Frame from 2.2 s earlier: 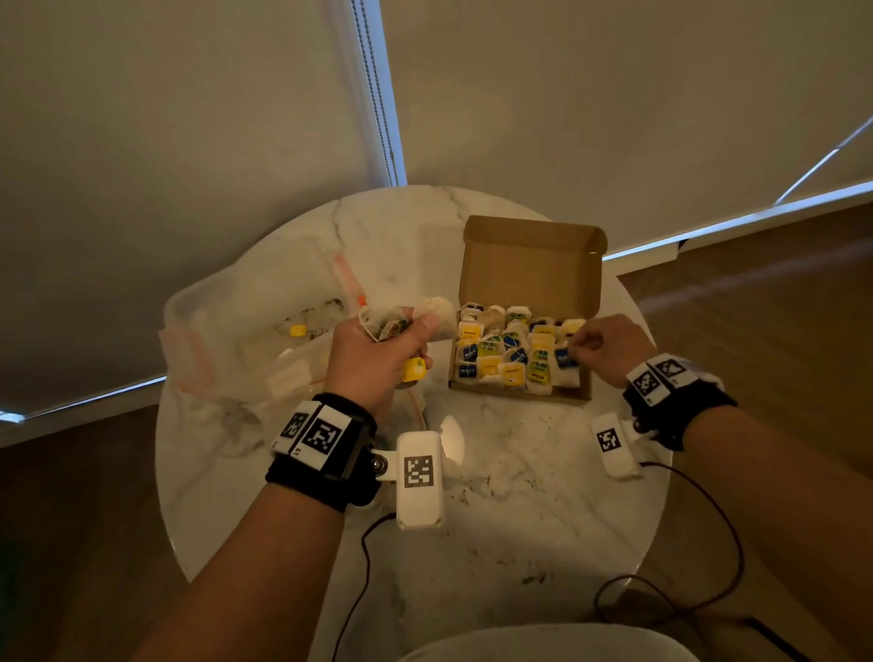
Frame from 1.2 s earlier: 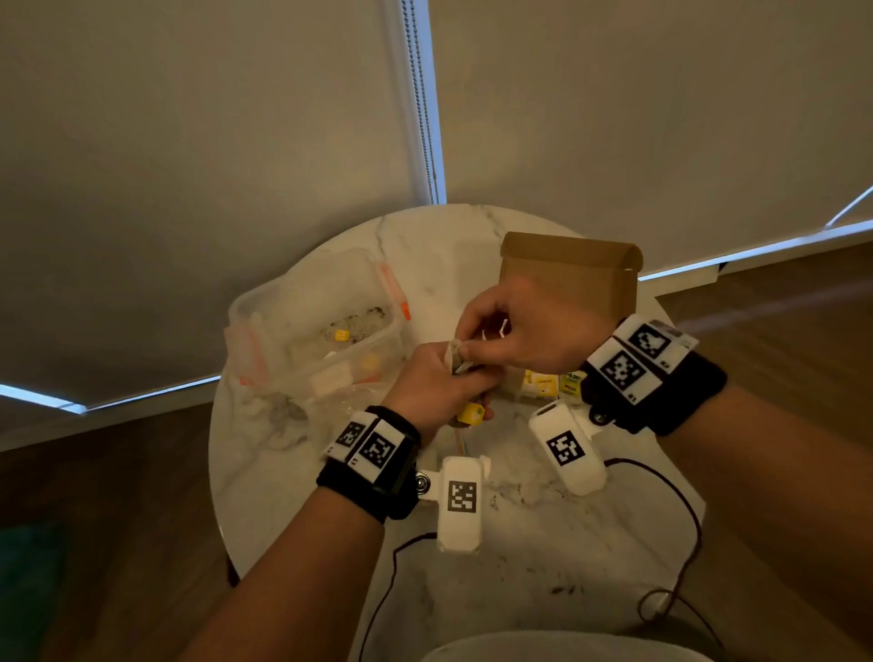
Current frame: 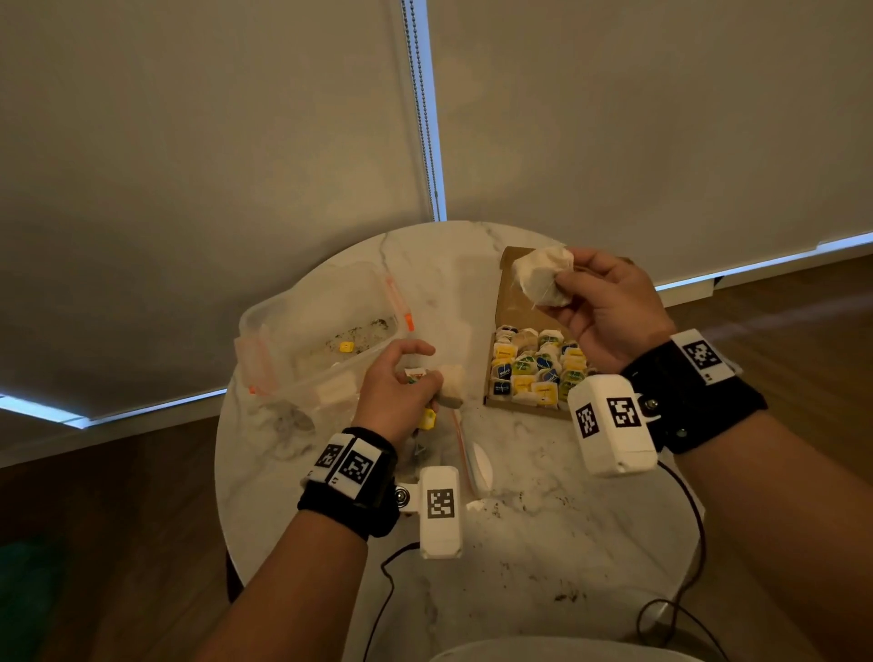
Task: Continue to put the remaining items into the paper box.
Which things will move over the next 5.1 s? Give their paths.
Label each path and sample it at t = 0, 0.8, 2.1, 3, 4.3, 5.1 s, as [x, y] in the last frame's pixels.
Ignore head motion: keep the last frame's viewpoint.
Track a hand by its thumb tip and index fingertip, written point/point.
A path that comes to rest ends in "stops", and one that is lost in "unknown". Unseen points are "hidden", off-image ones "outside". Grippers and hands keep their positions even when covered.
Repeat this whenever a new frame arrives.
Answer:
white crumpled tea bag: [542, 276] [523, 315] [599, 366] hidden hidden hidden
round white tea bag: [449, 384] [467, 362] [471, 359] [491, 340] hidden hidden
white tea bag with green and red tag: [436, 368] [415, 368] [434, 357] hidden hidden hidden
left hand: [434, 372]/[435, 351] [448, 352]/[447, 359] [461, 357]/[460, 346] [444, 342]/[456, 343] [419, 391]/[423, 318] [432, 358]/[433, 352]
right hand: [558, 277]/[553, 256] [524, 301]/[522, 306] [598, 340]/[596, 341] [507, 323]/[508, 318] [451, 378]/[447, 375] [447, 363]/[452, 355]

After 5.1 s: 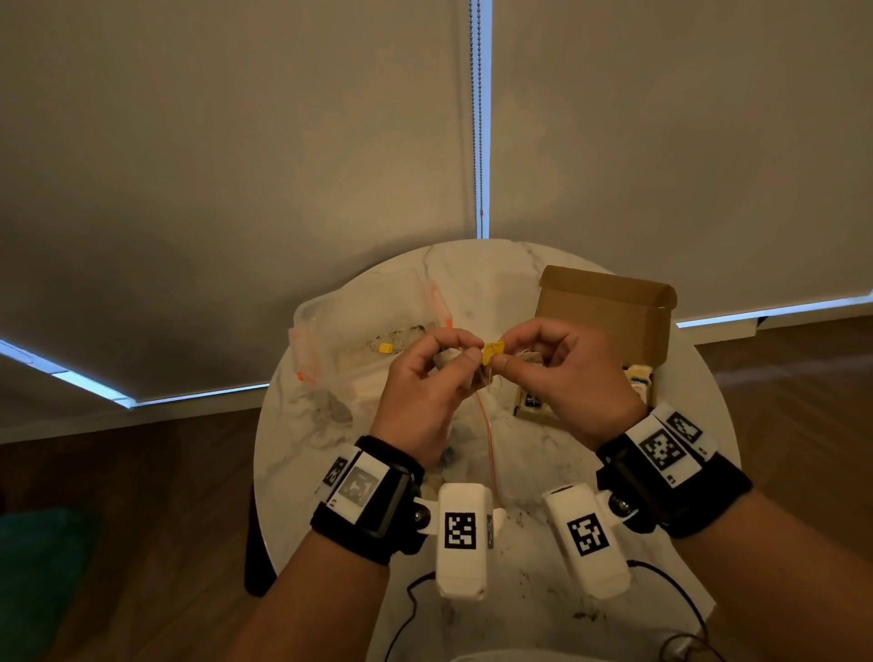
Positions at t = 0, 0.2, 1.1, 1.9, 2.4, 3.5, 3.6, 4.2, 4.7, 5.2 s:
brown tea bag with yellow tag: [488, 360] [490, 357] [477, 352] [526, 355] [495, 360] [484, 348] [487, 347] [494, 323] [492, 313] [499, 354]
left hand: [480, 352]/[481, 347] [481, 353]/[486, 350] [469, 359]/[475, 358] [460, 344]/[459, 364] [477, 346]/[469, 349] [481, 328]/[490, 327] [479, 326]/[484, 321] [480, 298]/[488, 300] [475, 295]/[480, 295] [481, 333]/[486, 337]
right hand: [493, 358]/[498, 351] [495, 354]/[500, 354] [486, 334]/[485, 341] [530, 335]/[497, 330] [495, 342]/[494, 341] [491, 344]/[490, 351] [493, 342]/[493, 355] [489, 402]/[474, 403] [497, 414]/[491, 403] [516, 342]/[508, 345]

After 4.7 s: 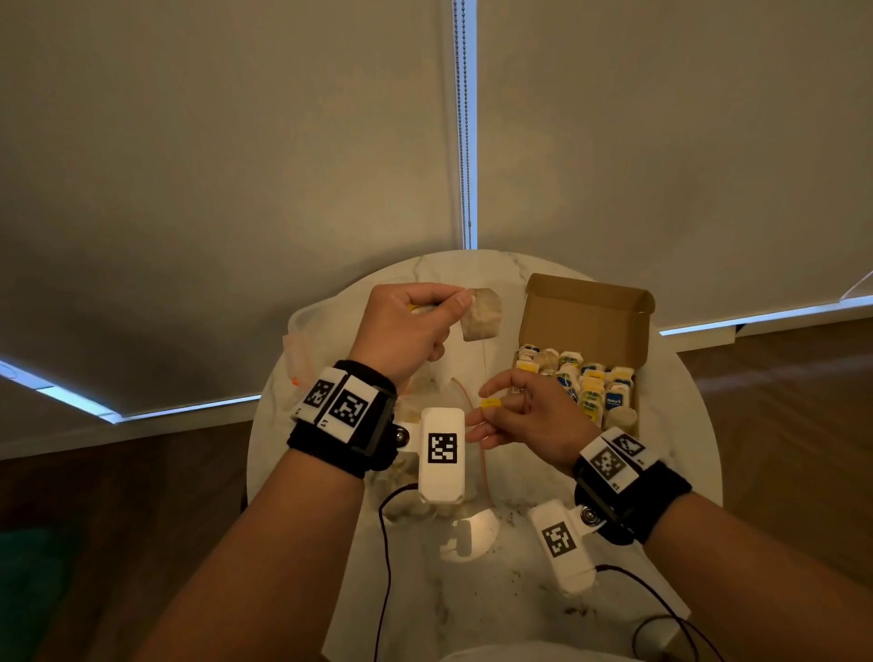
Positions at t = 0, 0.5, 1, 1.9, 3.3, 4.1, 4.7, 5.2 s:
brown tea bag with yellow tag: [480, 314] [487, 352] [483, 367] [480, 352] [467, 375] [494, 368] [559, 337] [603, 422]
white tea bag with green and red tag: hidden hidden hidden hidden [443, 370] [455, 360] [456, 359] [462, 364]
left hand: [464, 296]/[469, 296] [470, 332]/[475, 335] [478, 354]/[483, 358] [460, 341]/[476, 346] [457, 346]/[471, 325] [459, 374]/[487, 340] [461, 366]/[475, 328] [468, 370]/[487, 340]
right hand: [487, 410]/[481, 401] [503, 342]/[496, 345] [494, 354]/[484, 352] [489, 338]/[490, 331] [484, 350]/[484, 345] [497, 343]/[488, 339] [567, 322]/[552, 314] [609, 401]/[601, 406]

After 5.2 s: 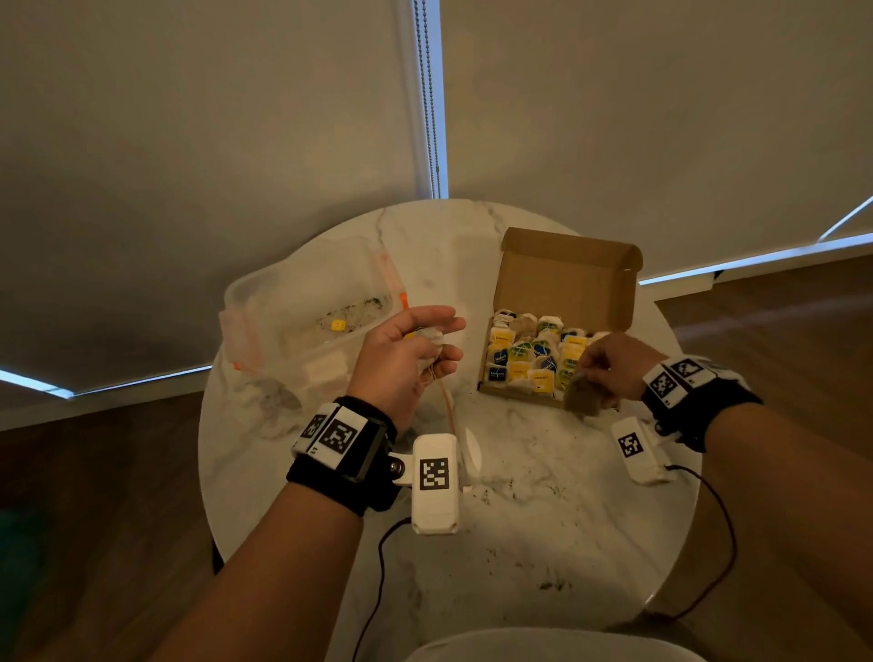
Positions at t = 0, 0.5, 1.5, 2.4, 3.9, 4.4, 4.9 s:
brown tea bag with yellow tag: [584, 394] [586, 371] [598, 384] [590, 376] hidden hidden hidden
white tea bag with green and red tag: [424, 347] [426, 345] [425, 347] [418, 350] [424, 370] [417, 389] [417, 393]
yellow tea bag tag: hidden hidden hidden hidden hidden [419, 356] [438, 353]
left hand: [432, 353]/[453, 317] [431, 355]/[454, 320] [430, 356]/[450, 321] [425, 356]/[445, 325] [428, 328]/[448, 325] [418, 367]/[444, 341] [411, 327]/[448, 355]
right hand: [590, 372]/[582, 378] [592, 356]/[588, 360] [596, 394]/[598, 392] [582, 352]/[577, 346] [481, 336]/[478, 333] [434, 359]/[435, 356] [453, 353]/[453, 351]

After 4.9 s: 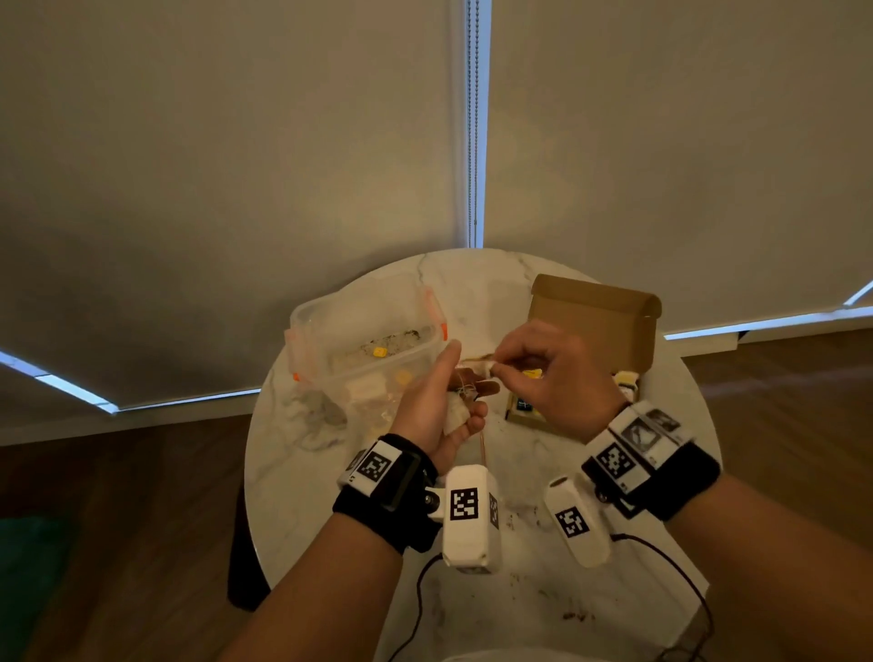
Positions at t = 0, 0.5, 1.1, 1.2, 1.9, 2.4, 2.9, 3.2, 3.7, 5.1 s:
white tea bag with green and red tag: [460, 401] [457, 392] [450, 380] [452, 380] [480, 369] [486, 379] [499, 384] [498, 365] [498, 345] [493, 339]
yellow tea bag tag: [481, 367] [499, 364] [525, 354] [509, 379] [497, 384] [544, 350] [528, 317] [475, 324] [463, 317] [462, 296]
left hand: [459, 343]/[487, 371] [469, 359]/[488, 360] [457, 382]/[466, 347] [453, 372]/[466, 347] [458, 393]/[492, 344] [485, 369]/[491, 355] [495, 373]/[501, 359] [493, 353]/[495, 342] [493, 341]/[496, 332] [476, 320]/[481, 318]
right hand: [494, 366]/[495, 364] [507, 360]/[509, 359] [531, 352]/[528, 345] [513, 379]/[508, 374] [508, 381]/[495, 370] [553, 351]/[549, 342] [534, 315]/[537, 307] [500, 327]/[498, 318] [498, 334]/[505, 339] [490, 399]/[478, 399]

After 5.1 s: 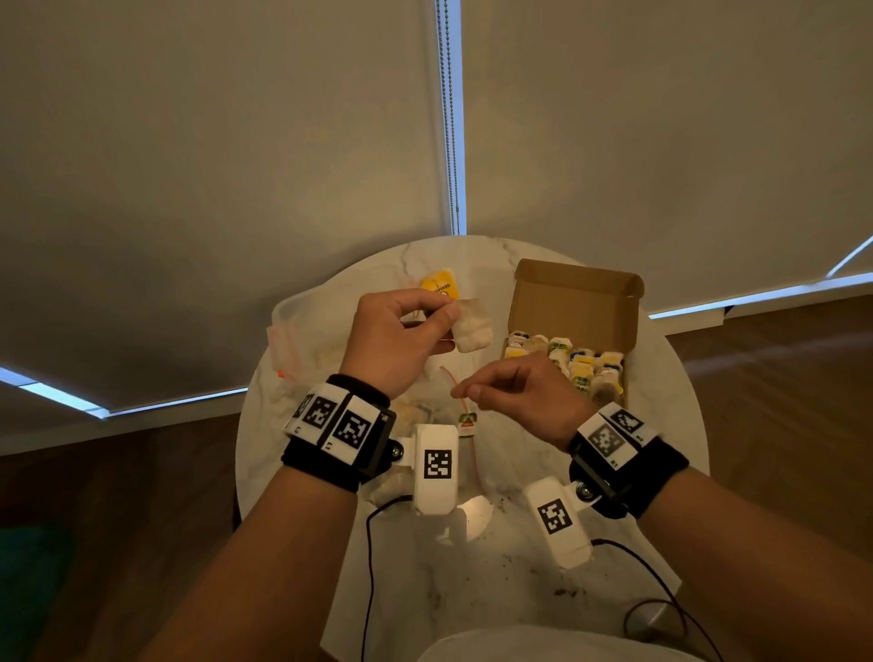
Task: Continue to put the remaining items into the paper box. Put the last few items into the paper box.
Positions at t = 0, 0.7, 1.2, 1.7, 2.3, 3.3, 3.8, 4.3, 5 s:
white tea bag with green and red tag: [472, 328] [481, 349] [484, 383] [485, 383] [470, 357] [565, 395] [576, 399] [574, 390] [574, 390]
yellow tea bag tag: [438, 285] [450, 308] [459, 349] [461, 345] hidden hidden hidden hidden hidden
clear zip bag of tea bags: [416, 420] [416, 420] [416, 420] [416, 420] [416, 420] [416, 420] [416, 420] [414, 393] [407, 396]
left hand: [453, 310]/[458, 307] [461, 331]/[466, 331] [472, 371]/[479, 372] [471, 367]/[482, 367] [459, 356]/[454, 329] [460, 373]/[468, 368] [435, 371]/[442, 367] [364, 408]/[329, 411] [364, 438]/[359, 442]
right hand: [472, 388]/[460, 388] [492, 381]/[484, 383] [493, 335]/[486, 330] [495, 372]/[488, 364] [474, 347]/[470, 321] [567, 389]/[568, 384] [578, 399]/[571, 395] [446, 384]/[454, 395] [487, 414]/[485, 413]

